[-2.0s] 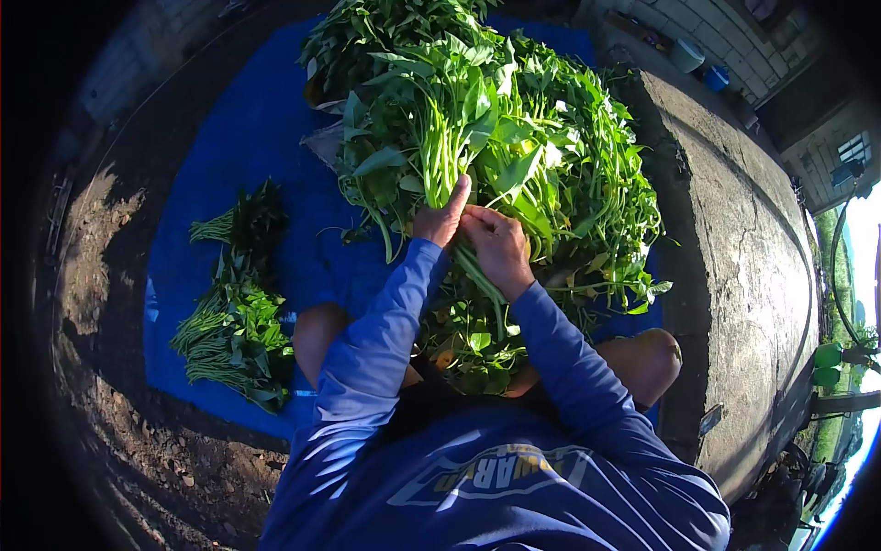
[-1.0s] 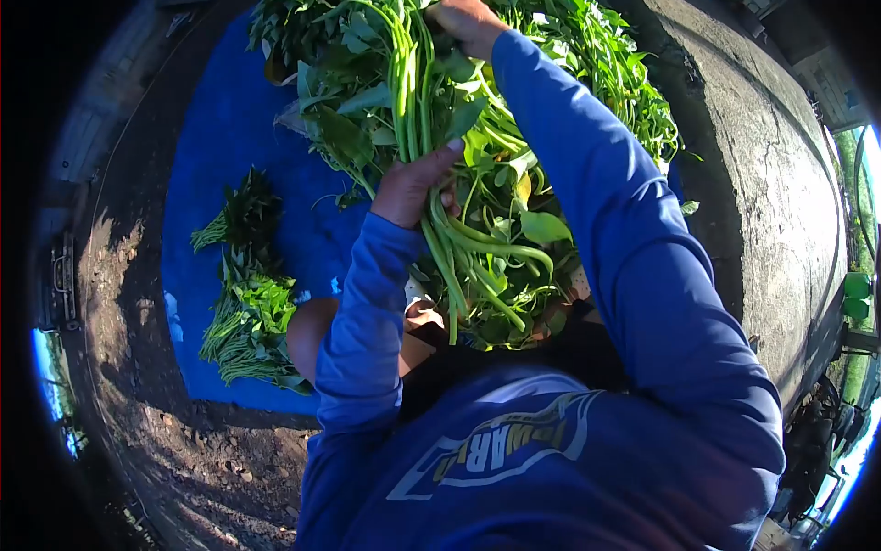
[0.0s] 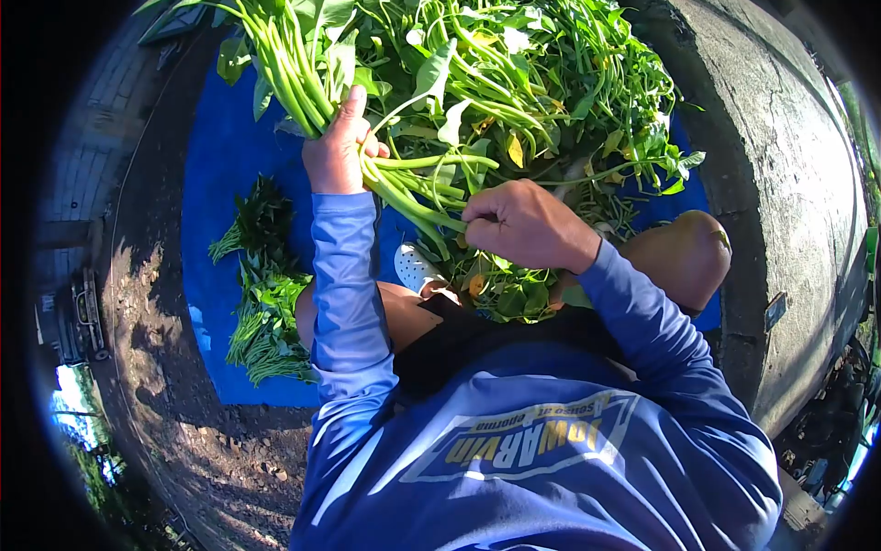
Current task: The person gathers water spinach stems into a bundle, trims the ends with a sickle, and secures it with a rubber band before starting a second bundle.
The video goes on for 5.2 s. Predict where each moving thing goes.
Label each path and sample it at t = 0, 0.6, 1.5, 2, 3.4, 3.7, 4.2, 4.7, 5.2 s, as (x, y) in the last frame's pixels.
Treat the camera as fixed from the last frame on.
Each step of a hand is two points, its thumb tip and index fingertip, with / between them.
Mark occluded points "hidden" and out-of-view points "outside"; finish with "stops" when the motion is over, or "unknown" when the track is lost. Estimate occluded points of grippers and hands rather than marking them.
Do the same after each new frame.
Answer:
bundle of water spinach: (317, 103) (320, 88) (292, 107) (315, 107) (289, 104) (299, 101) (311, 91) (328, 82) (361, 100)
water spinach stem: hidden hidden hidden hidden outside outside hidden outside (410, 41)
left hand: (357, 86)/(355, 109) (354, 79)/(346, 114) (316, 96)/(314, 134) (345, 96)/(338, 127) (316, 105)/(316, 136) (331, 106)/(340, 126) (342, 96)/(338, 132) (362, 99)/(366, 119) (385, 108)/(405, 129)
right hand: (475, 232)/(473, 225) (448, 163)/(461, 149) (487, 172)/(491, 162) (431, 180)/(432, 167) outside outside unknown

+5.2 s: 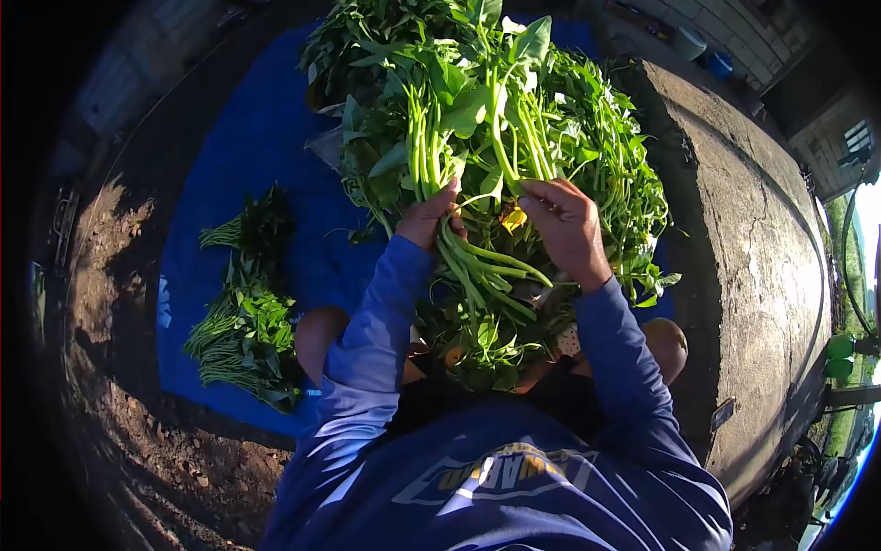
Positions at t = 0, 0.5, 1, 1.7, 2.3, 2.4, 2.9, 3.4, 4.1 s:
bundle of water spinach: (429, 165) (421, 173) (433, 157) (447, 178) (429, 178) (429, 180) (402, 161) (398, 155) (406, 162)
water spinach stem: (498, 138) (510, 119) (468, 131) hidden hidden hidden hidden hidden hidden
water spinach stem: hidden hidden hidden hidden hidden hidden hidden (558, 164) (582, 145)
left hand: (448, 182)/(456, 205) (448, 201)/(441, 209) (460, 188)/(446, 198) (472, 214)/(466, 228) (454, 188)/(453, 210) (456, 188)/(455, 203) (435, 177)/(436, 194) (429, 179)/(427, 200) (440, 188)/(432, 204)
right hand: (528, 204)/(526, 186) (533, 199)/(533, 184) (498, 212)/(499, 196) (497, 172)/(499, 171) (488, 260)/(479, 258) (488, 259)/(477, 266) (468, 272)/(466, 268) (567, 194)/(565, 198) (596, 176)/(585, 165)

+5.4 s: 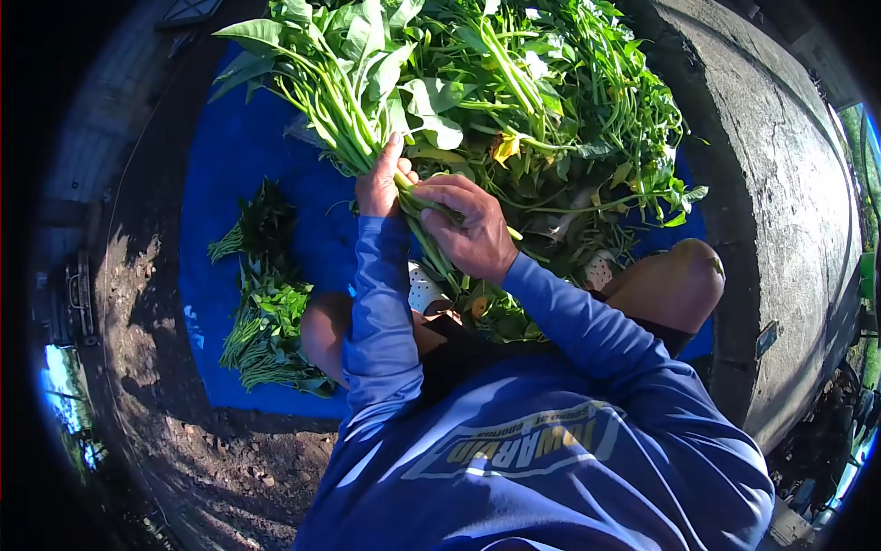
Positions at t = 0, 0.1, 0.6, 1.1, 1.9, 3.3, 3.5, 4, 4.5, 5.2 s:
bundle of water spinach: (355, 131) (351, 127) (362, 124) (348, 144) (371, 127) (357, 122) (346, 120) (356, 117) (367, 118) (378, 125)
water spinach stem: hidden hidden hidden hidden hidden (481, 28) (483, 16) outside (461, 26) (458, 28)
left hand: (393, 138)/(398, 144) (380, 136)/(385, 151) (361, 136)/(379, 159) (333, 140)/(351, 163) (345, 122)/(371, 142) (387, 129)/(388, 154) (382, 130)/(384, 157) (399, 126)/(406, 138) (410, 134)/(418, 140) (414, 134)/(427, 135)
right hand: (433, 200)/(421, 187) (466, 188)/(457, 176) (539, 162)/(528, 153) (528, 255)/(524, 241) (487, 231)/(477, 224) (477, 27)/(480, 32) (480, 8)/(480, 12) (521, 9)/(510, 3) (495, 50)/(473, 35) (471, 82)/(473, 61)

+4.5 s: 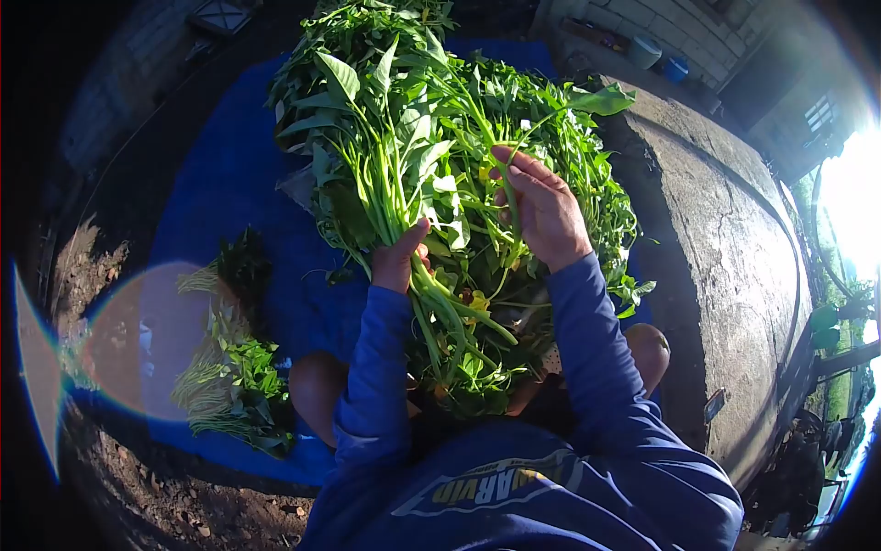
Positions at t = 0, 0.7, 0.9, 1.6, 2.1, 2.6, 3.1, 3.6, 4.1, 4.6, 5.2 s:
bundle of water spinach: (388, 200) (395, 208) (403, 211) (398, 210) (402, 203) (401, 207) (398, 208) (406, 185) (392, 170) (401, 185) (356, 189)
left hand: (424, 224)/(425, 230) (428, 224)/(432, 226) (425, 224)/(440, 243) (423, 223)/(431, 244) (403, 226)/(423, 238) (399, 226)/(423, 242) (407, 229)/(410, 222) (427, 198)/(417, 212) (427, 179)/(416, 184) (414, 189)/(406, 194) (385, 186)/(380, 188)
right hand: (515, 170)/(499, 153) (492, 193)/(494, 175) (439, 241)/(445, 224) (427, 249)/(428, 244) (423, 245)/(421, 248) (425, 253)/(419, 253) (429, 274)/(428, 274) (530, 289)/(533, 267) (487, 322)/(479, 324) (519, 340)/(511, 322) (501, 350)/(499, 339)

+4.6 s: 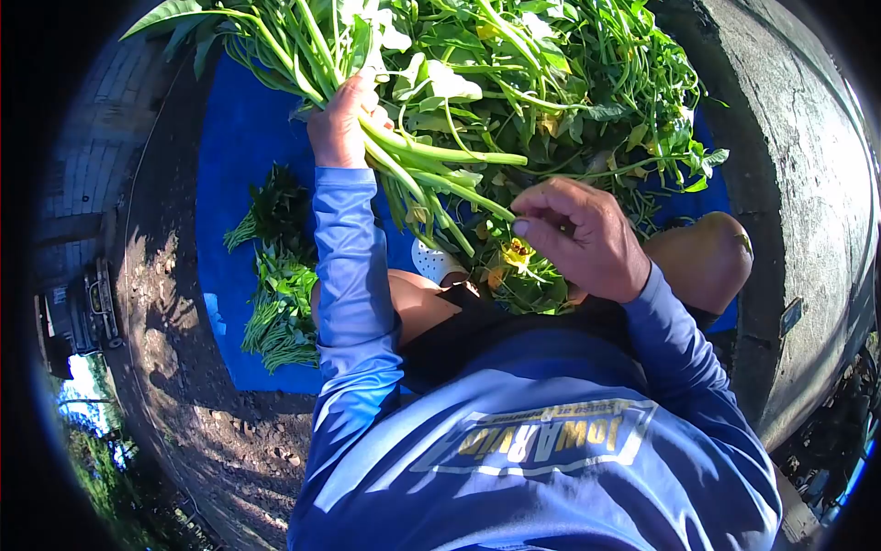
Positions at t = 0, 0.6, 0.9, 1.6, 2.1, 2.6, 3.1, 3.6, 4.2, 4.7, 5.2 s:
bundle of water spinach: (330, 76) (313, 98) (325, 86) (336, 92) (337, 100) (340, 98) (359, 109) (370, 104) (364, 97) (369, 95) (352, 87)
water spinach stem: hidden hidden hidden (494, 7) outside outside hidden hidden hidden hidden hidden
left hand: (366, 72)/(366, 80) (343, 81)/(344, 85) (366, 80)/(363, 83) (373, 92)/(377, 96) (371, 99)/(381, 109) (381, 101)/(390, 103) (410, 109)/(418, 118) (410, 112)/(404, 108) (418, 119)/(407, 110) (421, 129)/(417, 125) (400, 118)/(401, 117)
right hand: (534, 230)/(521, 205) (524, 241)/(518, 227) (448, 217)/(436, 205) (509, 17)/(514, 24) outside (464, 51)/(448, 21) (432, 160)/(416, 146) (529, 226)/(527, 210) (405, 106)/(418, 102) (400, 97)/(405, 100) outside/(496, 0)

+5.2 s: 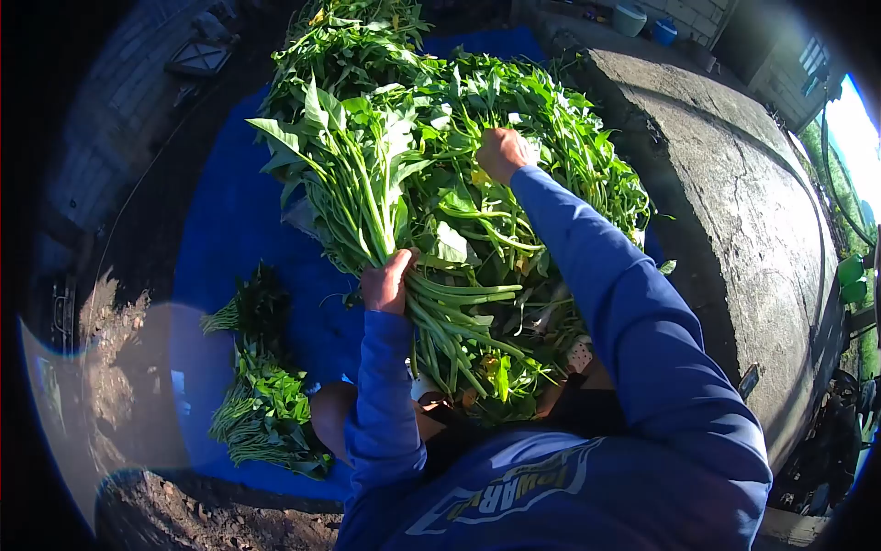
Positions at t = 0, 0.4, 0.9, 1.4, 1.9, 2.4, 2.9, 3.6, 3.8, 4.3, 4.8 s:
bundle of water spinach: (372, 220) (372, 219) (373, 223) (377, 241) (370, 241) (348, 234) (335, 239) (346, 236) (322, 232) (362, 223) (376, 226)
water spinach stem: (482, 135) (505, 106) (491, 51) hidden hidden hidden hidden hidden hidden hidden hidden
water spinach stem: hidden hidden hidden hidden hidden hidden hidden hidden hidden (488, 144) (517, 63)
left hand: (410, 257)/(410, 254) (410, 253)/(406, 258) (410, 242)/(408, 236) (399, 250)/(415, 249) (395, 248)/(412, 257) (382, 235)/(388, 246) (382, 234)/(386, 248) (389, 238)/(389, 242) (364, 238)/(365, 239) (398, 243)/(401, 240) (414, 243)/(421, 242)
right hand: (483, 149)/(492, 150) (507, 97)/(497, 101) (506, 83)/(506, 61) (420, 264)/(413, 250) (409, 284)/(404, 272) (483, 300)/(474, 294) (492, 338)/(490, 348) (499, 326)/(494, 321) (533, 365)/(526, 356) (490, 148)/(490, 156) (524, 94)/(525, 67)

